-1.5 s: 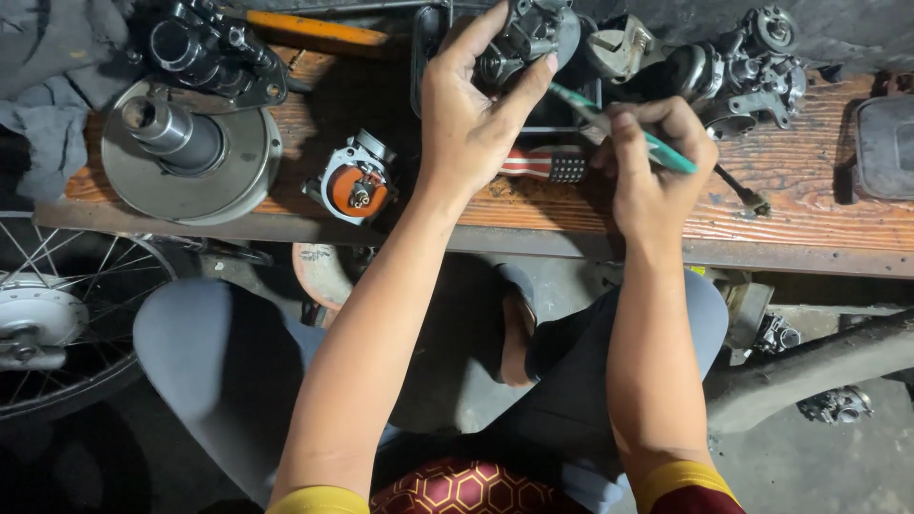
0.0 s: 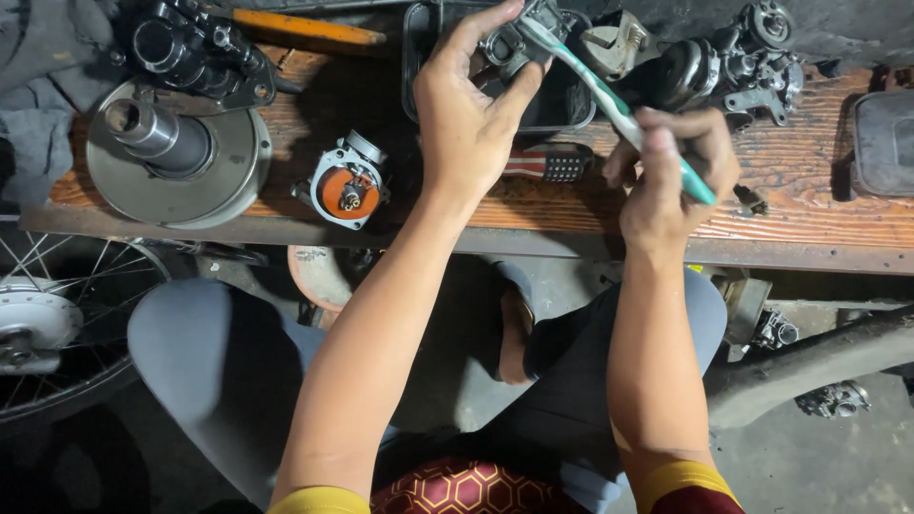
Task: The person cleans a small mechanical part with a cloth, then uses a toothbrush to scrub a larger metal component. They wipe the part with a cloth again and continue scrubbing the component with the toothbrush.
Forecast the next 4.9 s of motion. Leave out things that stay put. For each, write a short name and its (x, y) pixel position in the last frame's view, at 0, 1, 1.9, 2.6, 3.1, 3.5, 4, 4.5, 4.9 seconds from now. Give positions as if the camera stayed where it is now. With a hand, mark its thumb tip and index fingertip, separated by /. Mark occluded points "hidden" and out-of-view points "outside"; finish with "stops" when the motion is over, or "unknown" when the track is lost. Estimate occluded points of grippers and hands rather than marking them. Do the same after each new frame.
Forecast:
green and white toothbrush: (617, 110) (597, 115) (595, 105) (589, 91) (645, 96) (587, 119) (615, 95) (615, 104) (604, 96)
grey metal carburetor float bowl: (517, 39) (503, 26) (505, 28) (514, 31) (511, 29) (499, 26) (507, 36) (510, 41) (517, 38)
left hand: (543, 64)/(520, 6) (513, 31)/outside (521, 52)/outside (536, 50)/outside (531, 53)/outside (520, 41)/outside (532, 58)/(504, 15) (533, 59)/(505, 13) (534, 61)/outside
right hand: (662, 132)/(645, 130) (610, 113)/(616, 130) (626, 137)/(624, 126) (613, 128)/(617, 117) (668, 107)/(658, 112) (611, 110)/(613, 128) (652, 126)/(645, 122) (656, 134)/(646, 128) (637, 134)/(631, 130)

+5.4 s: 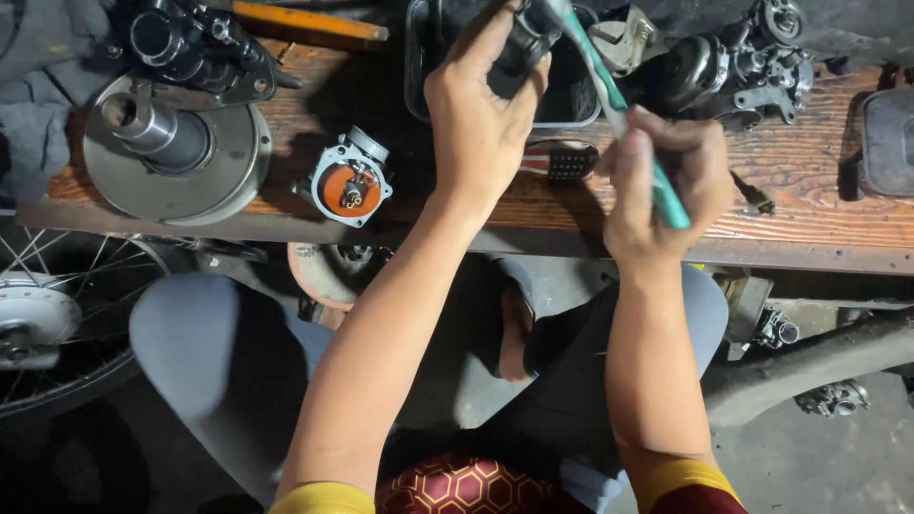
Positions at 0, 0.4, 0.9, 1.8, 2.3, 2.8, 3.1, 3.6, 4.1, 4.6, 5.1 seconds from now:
green and white toothbrush: (617, 109) (618, 106) (605, 117) (622, 103) (613, 93) (602, 93) (621, 119) (632, 100) (643, 100) (618, 121) (600, 123)
grey metal carburetor float bowl: (526, 36) (524, 38) (520, 42) (488, 32) (526, 38) (535, 47) (523, 47) (532, 46) (533, 45) (518, 47) (518, 44)
left hand: (545, 58)/(525, 1) (547, 56)/outside (546, 54)/(538, 4) (526, 30)/outside (547, 49)/(525, 6) (564, 59)/(540, 16) (555, 54)/(533, 12) (558, 58)/(535, 22) (558, 59)/(538, 22) (556, 58)/(533, 15) (561, 53)/(534, 16)
right hand: (642, 136)/(645, 146) (652, 128)/(643, 139) (633, 143)/(633, 158) (650, 116)/(642, 129) (619, 121)/(626, 115) (599, 123)/(610, 119) (651, 144)/(656, 154) (660, 121)/(653, 124) (667, 121)/(663, 131) (643, 149)/(653, 158) (622, 159)/(633, 171)

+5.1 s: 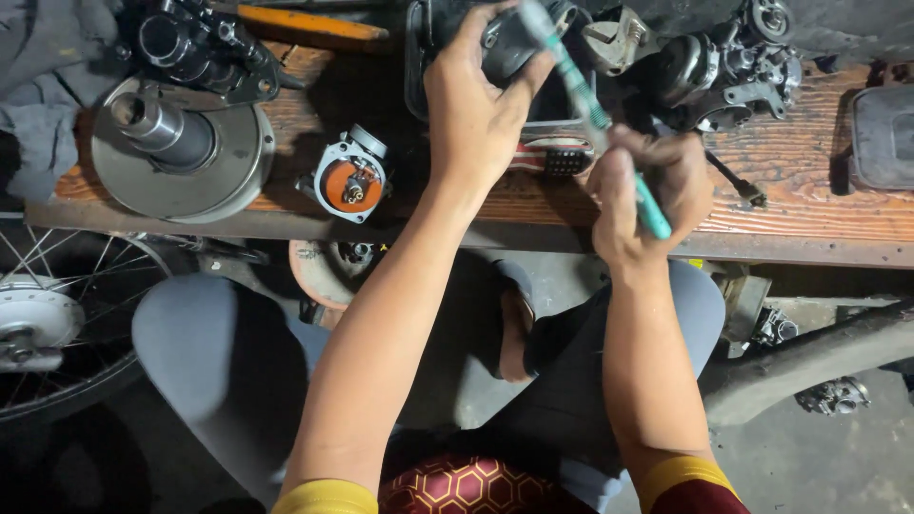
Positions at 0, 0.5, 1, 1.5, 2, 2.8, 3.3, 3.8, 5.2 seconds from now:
green and white toothbrush: (594, 119) (602, 113) (604, 99) (614, 108) (611, 103) (611, 100) (650, 103) (589, 121) (636, 118)
grey metal carburetor float bowl: (514, 43) (505, 44) (506, 44) (503, 45) (506, 47) (505, 44) (499, 37) (491, 38) (492, 18)
left hand: (556, 51)/(529, 17) (555, 43)/(521, 16) (521, 35)/(519, 15) (517, 33)/(516, 12) (527, 36)/(521, 19) (523, 33)/(516, 17) (518, 29)/(505, 17) (527, 38)/(510, 0) (518, 28)/(470, 9)
right hand: (616, 153)/(628, 165) (625, 151)/(633, 162) (618, 133)/(622, 128) (637, 138)/(636, 142) (633, 129)/(639, 135) (625, 128)/(628, 133) (661, 129)/(663, 126) (604, 120)/(614, 148) (654, 147)/(655, 160)

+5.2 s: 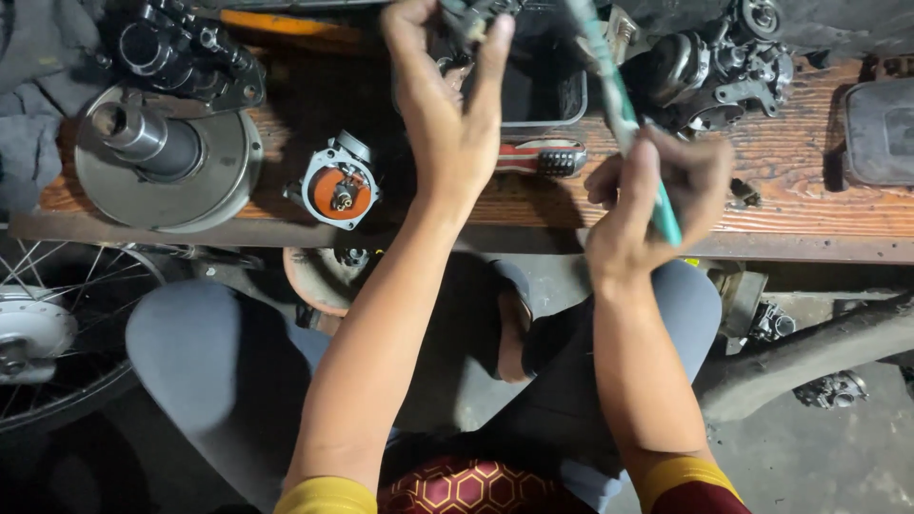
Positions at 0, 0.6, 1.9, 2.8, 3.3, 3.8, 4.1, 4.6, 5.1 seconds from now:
green and white toothbrush: (624, 120) (611, 105) (611, 72) (553, 96) (538, 98) (577, 91) (557, 77) (606, 84) (579, 102)
left hand: (502, 31)/(453, 12) (507, 52)/outside (487, 40)/outside (470, 30)/outside (489, 62)/(456, 20) (496, 66)/(467, 14) (498, 69)/(470, 20) (495, 63)/(462, 16) (493, 57)/(459, 15)
right hand: (642, 150)/(645, 163) (639, 136)/(635, 143) (635, 105)/(639, 126) (571, 145)/(587, 143) (560, 141)/(579, 158) (598, 133)/(613, 150) (572, 127)/(585, 128) (624, 122)/(632, 135) (612, 135)/(620, 149)

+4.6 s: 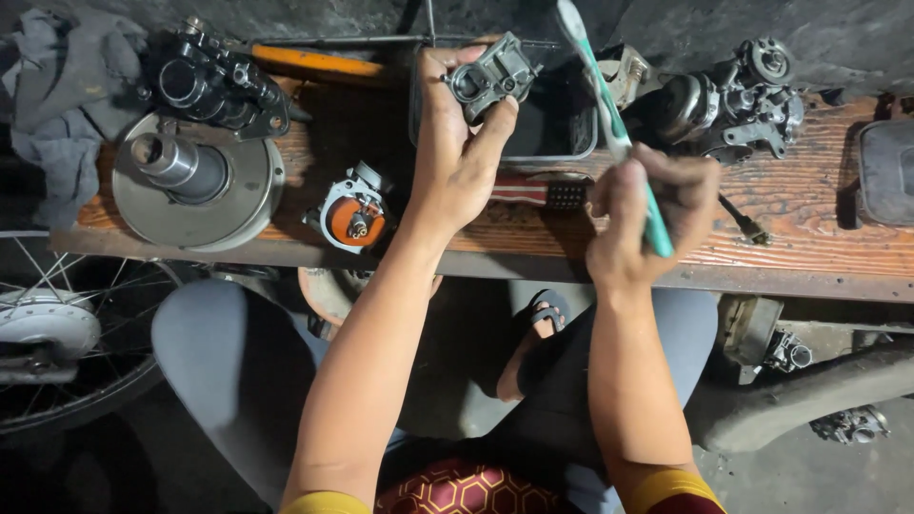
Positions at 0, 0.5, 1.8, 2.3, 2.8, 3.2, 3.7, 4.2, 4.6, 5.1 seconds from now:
green and white toothbrush: (614, 128) (587, 144) (585, 154) (581, 149) (659, 145) (630, 148) (662, 117) (673, 116) (666, 134) (662, 114)
grey metal carburetor float bowl: (490, 79) (485, 73) (472, 62) (473, 55) (520, 77) (528, 85) (535, 98) (527, 103) (516, 120) (527, 92)
left hand: (508, 104)/(478, 61) (506, 98)/(475, 60) (494, 72)/(475, 42) (484, 69)/(473, 23) (529, 118)/(468, 12) (530, 127)/(500, 30) (523, 138)/(532, 37) (507, 152)/(548, 27) (493, 170)/(537, 38) (497, 116)/(517, 120)
right hand: (631, 166)/(640, 178) (620, 177)/(627, 190) (596, 152)/(608, 176) (593, 149)/(601, 168) (699, 185)/(699, 191) (661, 177)/(671, 195) (658, 140)/(682, 128) (705, 137)/(701, 113) (686, 146)/(670, 126) (701, 113)/(683, 99)

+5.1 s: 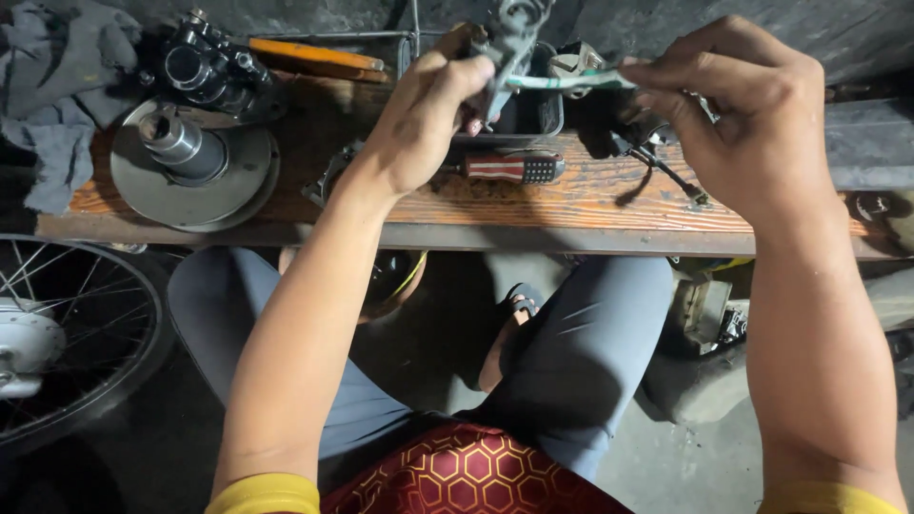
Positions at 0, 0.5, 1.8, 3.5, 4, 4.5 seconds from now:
green and white toothbrush: (614, 80) (602, 100) (517, 131) (521, 145) stops
grey metal carburetor float bowl: (507, 54) (491, 59) (482, 80) (385, 101) (379, 85) (318, 130)
dark grey cloth rag: (89, 54) (89, 54) (89, 54) (89, 54) (66, 77) outside
left hand: (485, 71)/(498, 83) (469, 4)/(501, 71) (435, 64)/(485, 117) (266, 107)/(207, 34) (37, 76)/(1, 69) outside
right hand: (644, 77)/(629, 64) (624, 101)/(613, 79) (545, 166)/(542, 129) (412, 121)/(394, 82) (412, 105)/(387, 66) (328, 164)/(354, 117)

